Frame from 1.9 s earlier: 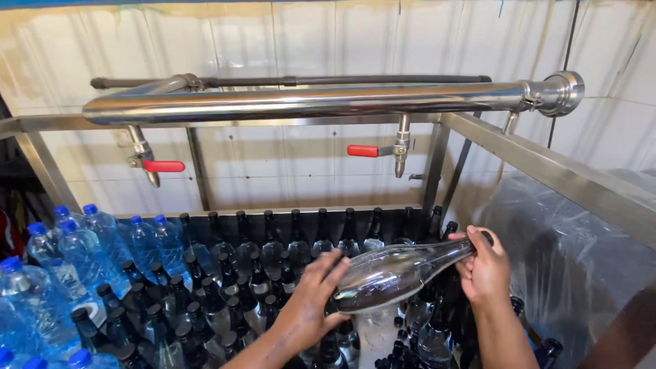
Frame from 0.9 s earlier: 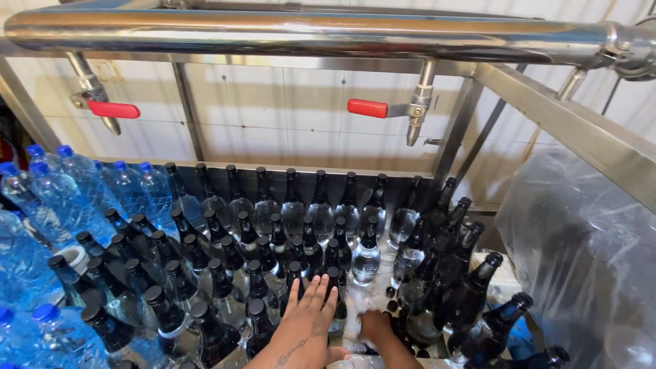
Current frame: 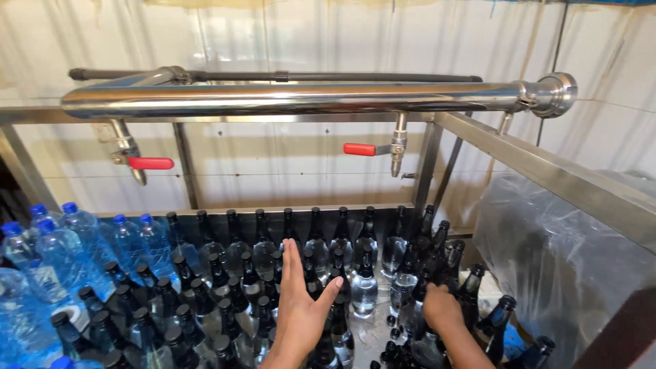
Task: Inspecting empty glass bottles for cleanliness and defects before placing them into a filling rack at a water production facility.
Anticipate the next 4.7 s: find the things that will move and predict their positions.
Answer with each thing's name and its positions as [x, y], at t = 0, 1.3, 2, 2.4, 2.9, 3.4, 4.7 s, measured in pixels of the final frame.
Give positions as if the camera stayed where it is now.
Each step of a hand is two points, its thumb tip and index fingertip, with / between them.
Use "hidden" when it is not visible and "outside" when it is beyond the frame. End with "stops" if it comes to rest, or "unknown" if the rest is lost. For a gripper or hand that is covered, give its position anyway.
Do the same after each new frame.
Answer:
clear glass bottle with black cap: [418, 311] [320, 284] [397, 276] [384, 296] [363, 297] stops
clear glass bottle with black cap: [423, 300] [423, 300] [423, 300] [423, 300] [423, 300] [417, 298] [360, 263]
left hand: [339, 275]/[288, 240] [259, 266]/[267, 264] [345, 328]/[357, 275] [372, 338]/[334, 298] [333, 263]/[277, 240] [298, 264]/[258, 253] [317, 257]/[311, 231]
right hand: [438, 300]/[432, 289] [409, 251]/[393, 269] [461, 237]/[456, 241] [378, 264]/[381, 261] [367, 294]/[376, 296] [396, 324]/[399, 316] [455, 237]/[437, 240]

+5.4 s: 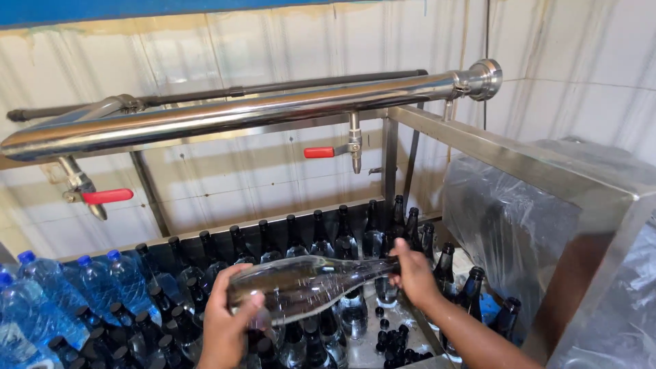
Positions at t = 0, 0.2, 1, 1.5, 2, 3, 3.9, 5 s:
clear glass bottle with black cap: [302, 287] [309, 294] [388, 289] [362, 344] [361, 334] stops
clear glass bottle with black cap: [386, 287] [386, 287] [386, 287] [386, 287] [386, 287] [392, 269] [295, 275] [372, 298]
left hand: [259, 291]/[253, 268] [261, 292]/[259, 281] [310, 325]/[361, 294] [341, 326]/[343, 323] [340, 351]/[331, 341] [254, 264]/[249, 268] [237, 277]/[240, 267] [330, 349]/outside
right hand: [400, 245]/[393, 270] [415, 250]/[404, 269] [447, 223]/[449, 229] [349, 307]/[355, 306] [371, 317]/[372, 316] [389, 237]/[390, 231] [381, 222]/[379, 230] [454, 211]/[440, 223]

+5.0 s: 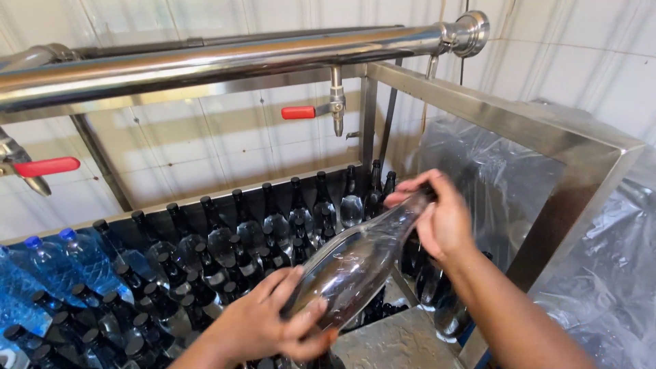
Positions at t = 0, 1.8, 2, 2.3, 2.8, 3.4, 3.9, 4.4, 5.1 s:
clear glass bottle with black cap: [354, 266] hidden hidden hidden hidden hidden hidden outside outside
clear glass bottle with black cap: [351, 202] [346, 210] [347, 217] [352, 198] [271, 264] [252, 301] [312, 303] [423, 329] [370, 354]
right hand: [431, 175]/[417, 188] [339, 165]/[341, 174] [343, 183]/[340, 184] [366, 159]/[360, 151] [363, 206]/[349, 217] [363, 206]/[348, 219] [395, 231]/[412, 255] [411, 262]/[421, 256] [384, 355]/[370, 338]

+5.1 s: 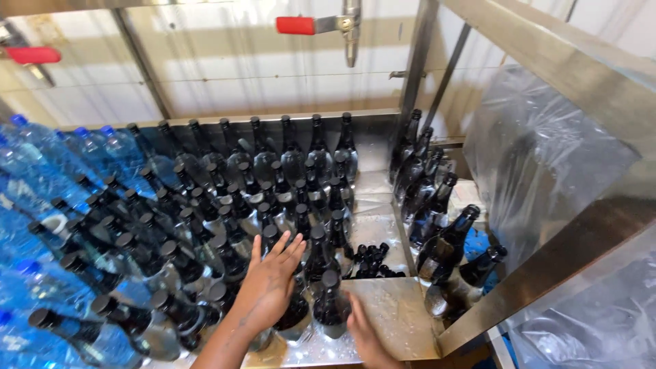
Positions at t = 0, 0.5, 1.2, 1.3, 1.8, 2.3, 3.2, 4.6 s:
clear glass bottle with black cap: [463, 287] [463, 287] [463, 287] [463, 287] [463, 287] [460, 282] outside [207, 228]
left hand: [293, 276]/[306, 243] [287, 283]/[301, 249] [295, 281]/[303, 250] [310, 287]/[297, 242] [399, 291]/[403, 245] [385, 285]/[382, 240] [288, 227]/[400, 259] [198, 257]/[160, 278]
right hand: [350, 312]/[350, 291] [351, 265]/[350, 247] [358, 273]/[363, 264] [364, 263]/[372, 260] [513, 235]/[507, 224] [487, 226]/[497, 228] outside/[548, 37] [372, 130]/[370, 161]

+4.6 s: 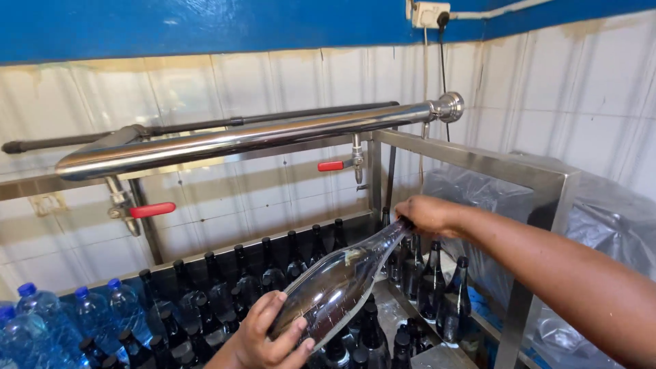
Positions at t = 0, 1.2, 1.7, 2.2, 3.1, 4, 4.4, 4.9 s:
clear glass bottle with black cap: [333, 290] [370, 241] [360, 240] stops
clear glass bottle with black cap: [454, 304] [454, 304] [454, 304] [454, 304] [405, 272] [310, 297] [310, 294] [384, 266]
left hand: [314, 328]/[308, 341] [374, 313]/[371, 298] [388, 326]/[375, 296] [373, 342]/[364, 299] [316, 264]/[300, 267] [276, 296]/[264, 297] [282, 310]/[262, 289] [370, 281]/[329, 270]
right hand: [398, 210]/[405, 228] [354, 231]/[365, 232] [365, 336]/[371, 319] [402, 301]/[402, 293] [416, 246]/[414, 233] [380, 245]/[365, 255] [384, 240]/[374, 257] [402, 265]/[390, 242]

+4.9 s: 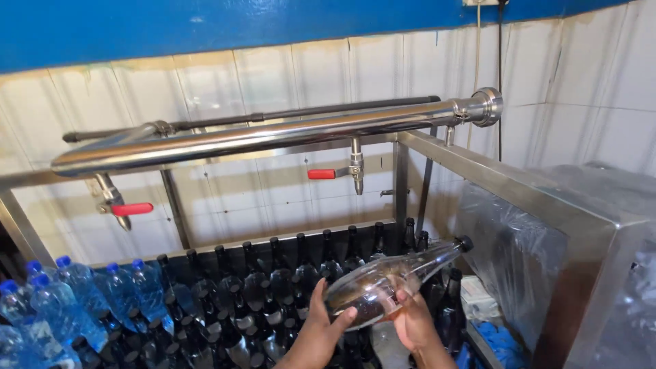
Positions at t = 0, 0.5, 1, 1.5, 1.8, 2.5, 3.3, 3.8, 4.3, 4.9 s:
clear glass bottle with black cap: [381, 288] [385, 310] [374, 297] stops
clear glass bottle with black cap: [449, 310] [449, 310] [449, 310] [449, 310] [435, 319] [402, 302] [275, 307] [273, 324] [349, 328] [384, 316]
left hand: [354, 305]/[321, 282] outside/[355, 319] [372, 362]/[348, 322] outside/[347, 328] outside/[341, 330] [314, 293]/[312, 295] [220, 304]/[230, 301] [221, 310]/[234, 309] [269, 347]/[301, 350] [355, 367]/[327, 330]
right hand: [399, 292]/[397, 261] [372, 317]/[397, 303] [375, 340]/[393, 326] outside [424, 314]/[432, 320] [411, 265]/[413, 261] [365, 264]/[360, 256] [372, 285]/[373, 285] [407, 234]/[404, 254] [375, 289]/[381, 282]

